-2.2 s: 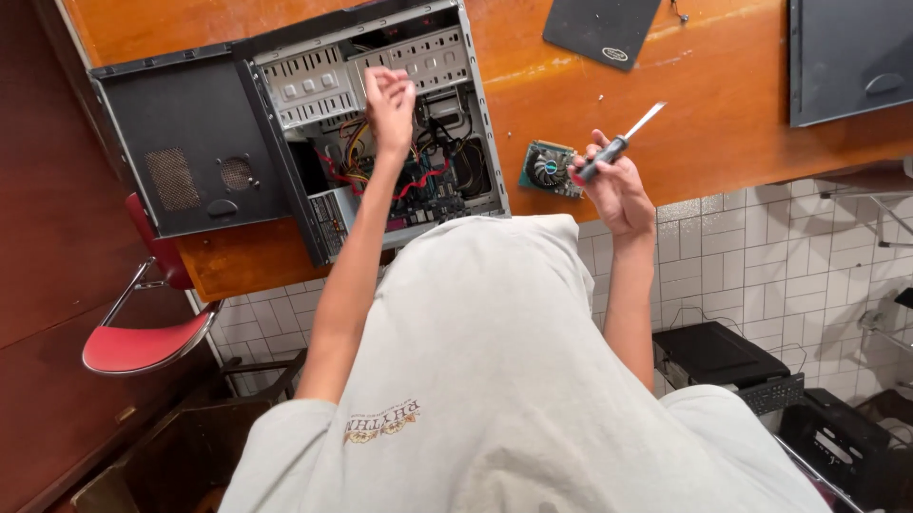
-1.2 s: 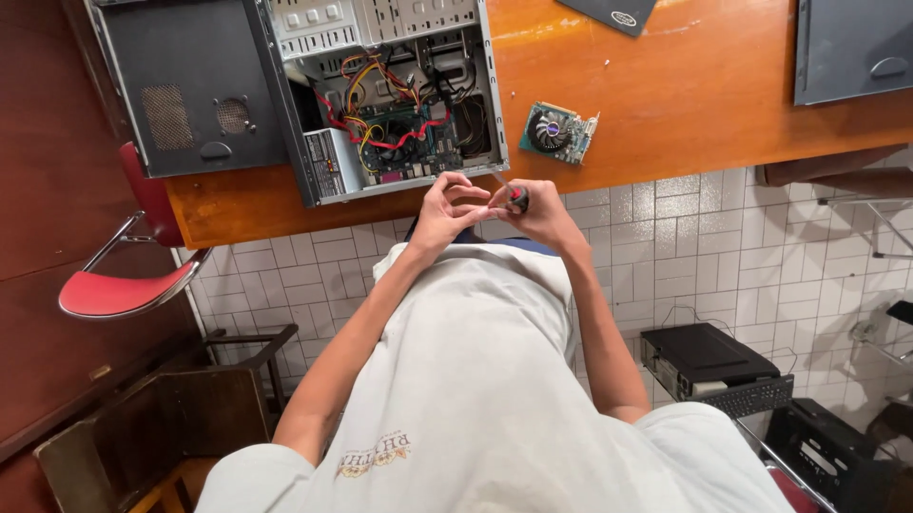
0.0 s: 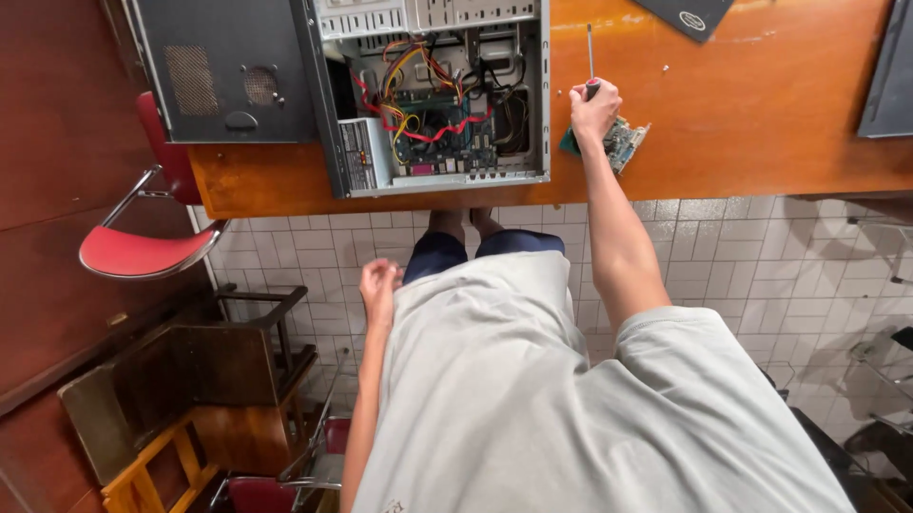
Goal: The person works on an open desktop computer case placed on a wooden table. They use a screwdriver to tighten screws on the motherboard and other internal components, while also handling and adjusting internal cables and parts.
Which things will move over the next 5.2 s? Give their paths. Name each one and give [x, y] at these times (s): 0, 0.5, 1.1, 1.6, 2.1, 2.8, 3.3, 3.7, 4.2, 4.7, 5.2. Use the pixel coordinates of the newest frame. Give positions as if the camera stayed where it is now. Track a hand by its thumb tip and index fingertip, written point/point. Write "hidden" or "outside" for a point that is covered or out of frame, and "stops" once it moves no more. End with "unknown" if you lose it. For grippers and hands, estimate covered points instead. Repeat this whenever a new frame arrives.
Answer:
screwdriver: [591, 80] [589, 84] [585, 111] [482, 34] [494, 52] [487, 65] [496, 51] [509, 57] [547, 88] [570, 102] [564, 99]
left hand: [391, 266]/[386, 262] [388, 300]/[377, 293] [330, 138]/[309, 129] [356, 117]/[323, 98] [357, 122]/[324, 100] [358, 121]/[326, 101] [360, 121]/[328, 101] [361, 118]/[329, 98] [361, 117]/[329, 95] [381, 124]/[336, 97] [386, 144]/[331, 121]
right hand: [579, 95]/[576, 97] [580, 102]/[577, 96] [548, 104]/[553, 127] [465, 46]/[475, 47] [472, 71]/[485, 74] [469, 79]/[480, 81] [483, 61]/[490, 60] [485, 64]/[496, 66] [535, 90]/[540, 91] [544, 104]/[565, 114] [545, 107]/[562, 107]

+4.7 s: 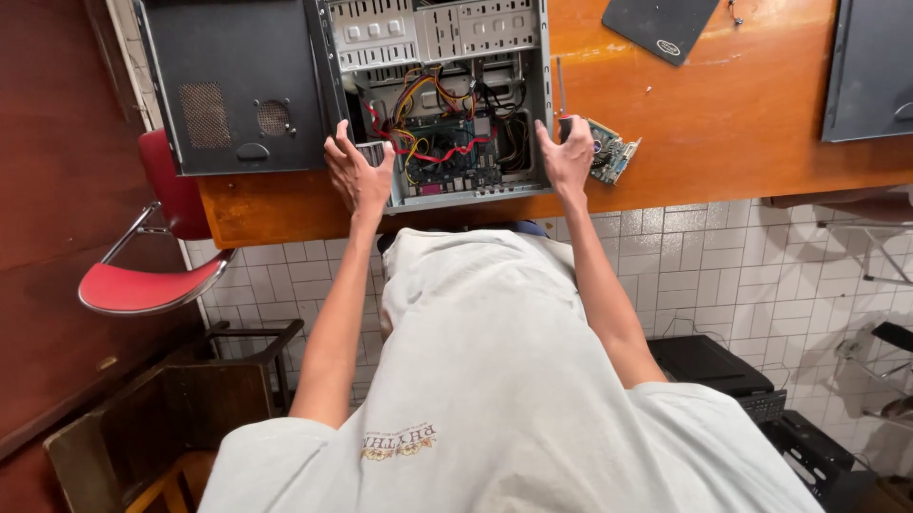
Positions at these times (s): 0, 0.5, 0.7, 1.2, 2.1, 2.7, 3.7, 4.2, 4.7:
left hand: [386, 145]/[344, 121] [391, 163]/[339, 143] [386, 163]/[335, 150] [381, 161]/[340, 150] [385, 154]/[339, 127] stops

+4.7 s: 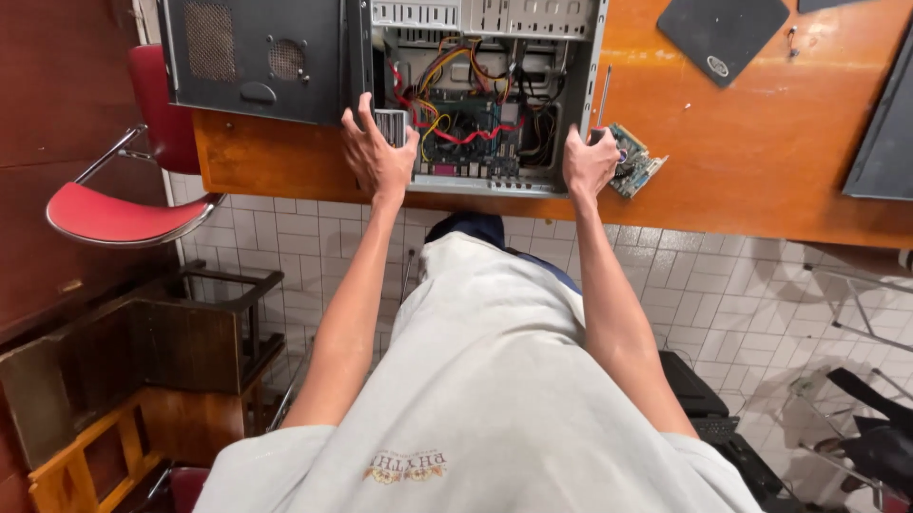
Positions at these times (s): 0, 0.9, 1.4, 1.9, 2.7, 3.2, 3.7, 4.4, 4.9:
left hand: [407, 135]/[365, 98] [406, 135]/[364, 97] [404, 132]/[367, 101] [403, 130]/[362, 98] [403, 128]/[358, 88] [407, 123]/[360, 75] [403, 85]/[359, 15] [385, 33]/outside [380, 34]/outside
right hand: [575, 130]/[583, 147] [573, 129]/[584, 143] [577, 127]/[590, 137] [573, 127]/[588, 131] [569, 121]/[582, 125] [571, 121]/[584, 134] stops

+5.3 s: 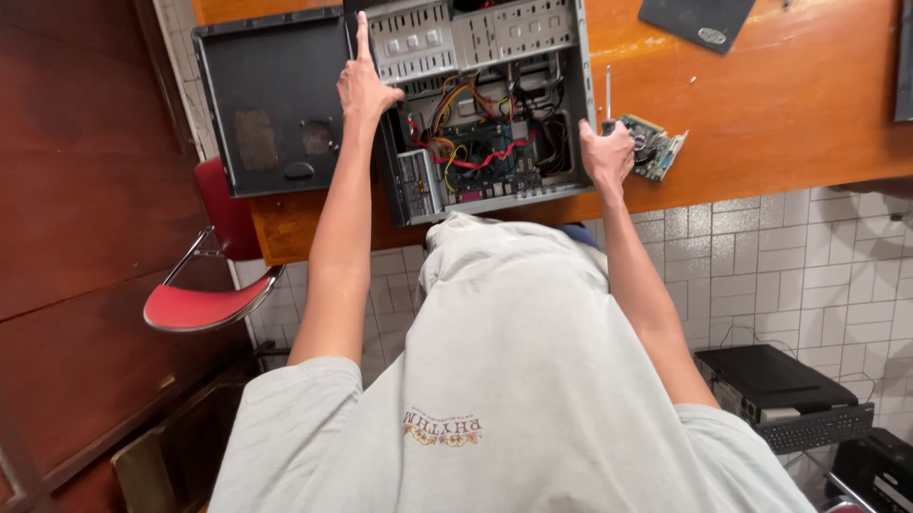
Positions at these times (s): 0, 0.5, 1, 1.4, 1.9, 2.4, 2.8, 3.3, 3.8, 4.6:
screwdriver: [608, 118] [605, 121] [617, 119] [621, 118] [620, 121] [628, 115] [618, 120] [615, 122] [607, 132] [609, 132]
left hand: [401, 94]/[355, 14] [402, 98]/[362, 34] [415, 133]/[381, 90] [419, 163]/[392, 130] [416, 180]/[400, 153] [418, 175]/[401, 147] [421, 172]/[400, 144] [457, 147]/[449, 119] [535, 82]/[519, 98] [538, 87]/[527, 104]
right hand: [584, 121]/[600, 130] [583, 121]/[599, 130] [592, 120]/[609, 127] [596, 122]/[614, 124] [590, 122]/[608, 130] [596, 123]/[620, 125] [599, 123]/[618, 122] [597, 129]/[609, 129] [592, 132]/[603, 137] [594, 138]/[604, 140]

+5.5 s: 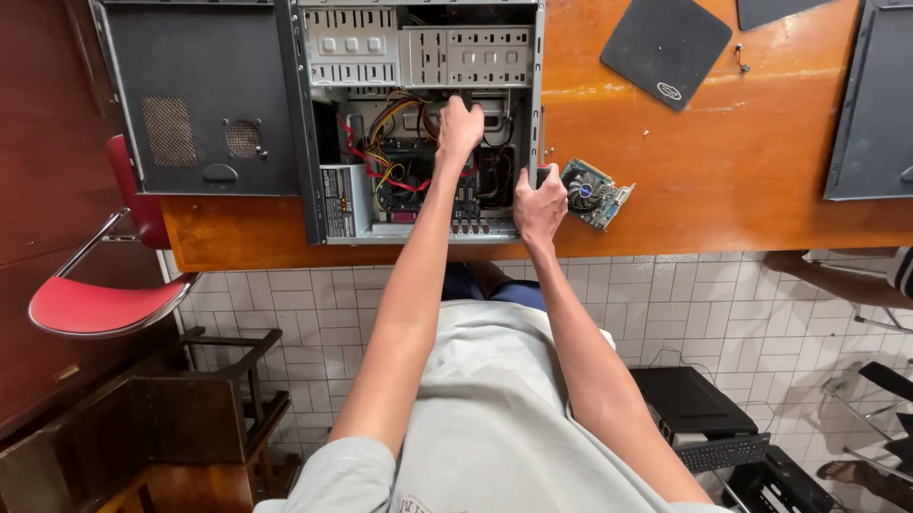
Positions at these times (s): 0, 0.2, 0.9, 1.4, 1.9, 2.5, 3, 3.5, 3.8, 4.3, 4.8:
hard drive: [466, 100] [465, 102] [462, 102] [460, 99] [459, 104] [463, 109] [449, 121] [442, 118] [440, 118] [448, 100] [448, 105]
left hand: [474, 106]/[468, 112] [471, 108]/[465, 114] [480, 101]/[479, 118] [479, 107]/[472, 128] [471, 120]/[460, 132] [474, 142]/[462, 138] [467, 147]/[448, 130] [455, 134]/[437, 122] [455, 137]/[434, 128] [455, 118]/[431, 100] [454, 120]/[431, 99]

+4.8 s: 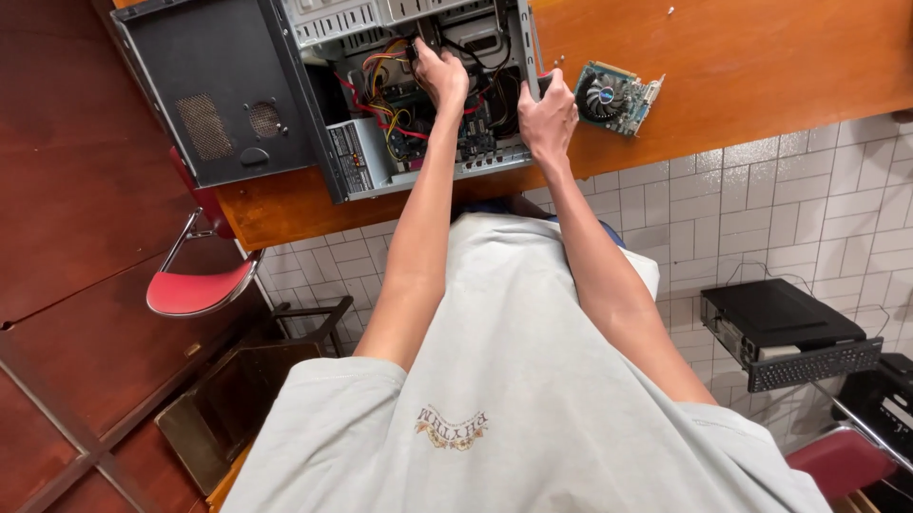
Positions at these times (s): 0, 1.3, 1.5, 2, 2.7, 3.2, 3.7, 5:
hard drive: [429, 36] [471, 25] [469, 32] [439, 44] [439, 31] [441, 37] [438, 42] [437, 31]
left hand: [439, 50]/[412, 34] [479, 45]/[460, 28] [476, 50]/[457, 35] [452, 60]/[425, 54] [448, 41]/[422, 25] [453, 49]/[425, 33] [448, 29]/[424, 20] [455, 80]/[433, 44]

